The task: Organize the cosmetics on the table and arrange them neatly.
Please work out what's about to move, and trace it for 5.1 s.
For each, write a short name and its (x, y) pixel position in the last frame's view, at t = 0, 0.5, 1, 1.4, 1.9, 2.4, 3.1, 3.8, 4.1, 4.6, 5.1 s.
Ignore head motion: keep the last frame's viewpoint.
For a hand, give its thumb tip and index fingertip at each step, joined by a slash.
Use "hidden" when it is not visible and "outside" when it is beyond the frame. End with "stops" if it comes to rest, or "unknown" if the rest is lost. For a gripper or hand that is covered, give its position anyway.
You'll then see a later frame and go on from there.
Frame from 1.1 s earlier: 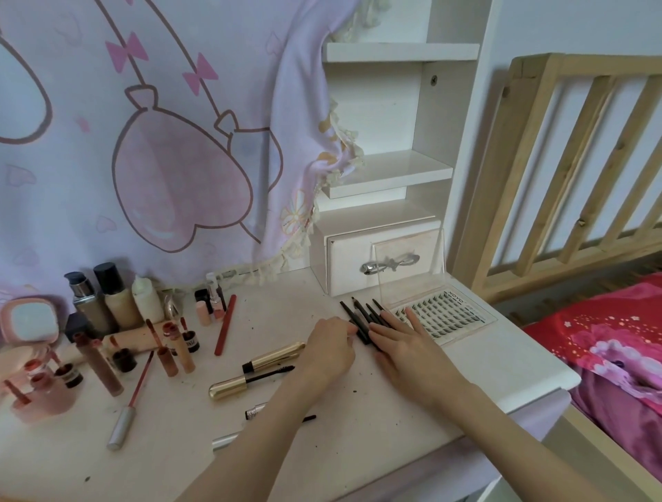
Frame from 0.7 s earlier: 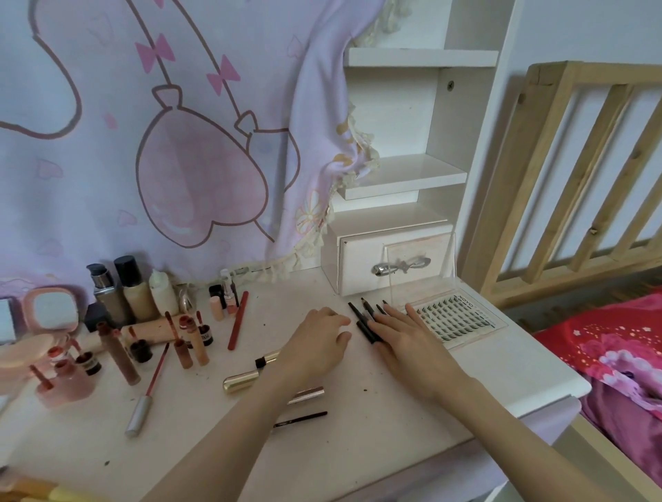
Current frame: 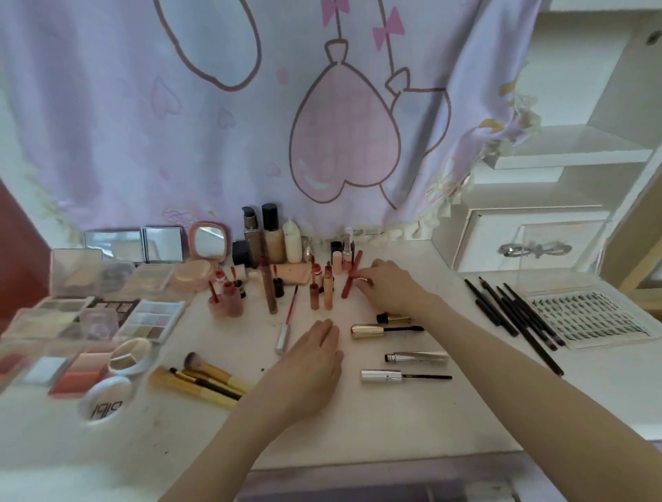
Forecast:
red lip liner pencil: (352, 275) (376, 271) (421, 268) (402, 309) (465, 321) (477, 320) (466, 312) (458, 318) (465, 300) (441, 287) (481, 295)
small red pencil cap: (359, 255) (381, 256) (404, 245) (432, 300) (493, 307) (512, 300) (491, 292) (485, 279) (483, 274) (513, 291) (518, 299)
left hand: (343, 346)/(339, 312) (344, 352)/(340, 315) (329, 338)/(338, 316) (400, 312)/(396, 296) (462, 330)/(447, 333) (454, 326)/(454, 344) (456, 314)/(448, 333) (459, 321)/(447, 331) (456, 309)/(451, 323) (426, 279)/(429, 282) (470, 291)/(462, 290)
right hand: (355, 278)/(348, 272) (369, 282)/(372, 275) (425, 275)/(415, 280) (428, 296)/(422, 304) (471, 307)/(460, 318) (498, 297)/(484, 308) (479, 284)/(468, 304) (482, 268)/(482, 282) (488, 258)/(469, 263) (521, 291)/(516, 290) (529, 307)/(535, 303)

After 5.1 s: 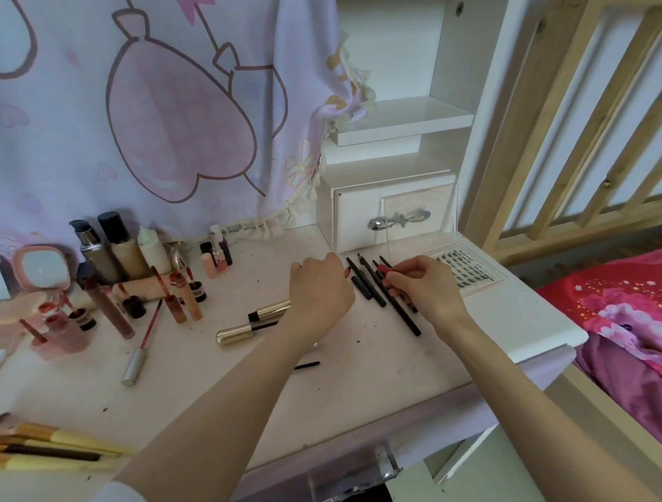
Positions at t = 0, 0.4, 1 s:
red lip liner pencil: (346, 273) (364, 306) (362, 302)
small red pencil cap: (382, 270) (385, 278) (356, 284)
left hand: (338, 271)/(333, 271) (357, 292)/(358, 288) (351, 273)/(351, 271)
right hand: (388, 276)/(391, 272) (391, 282)/(392, 275) (359, 290)/(361, 289)

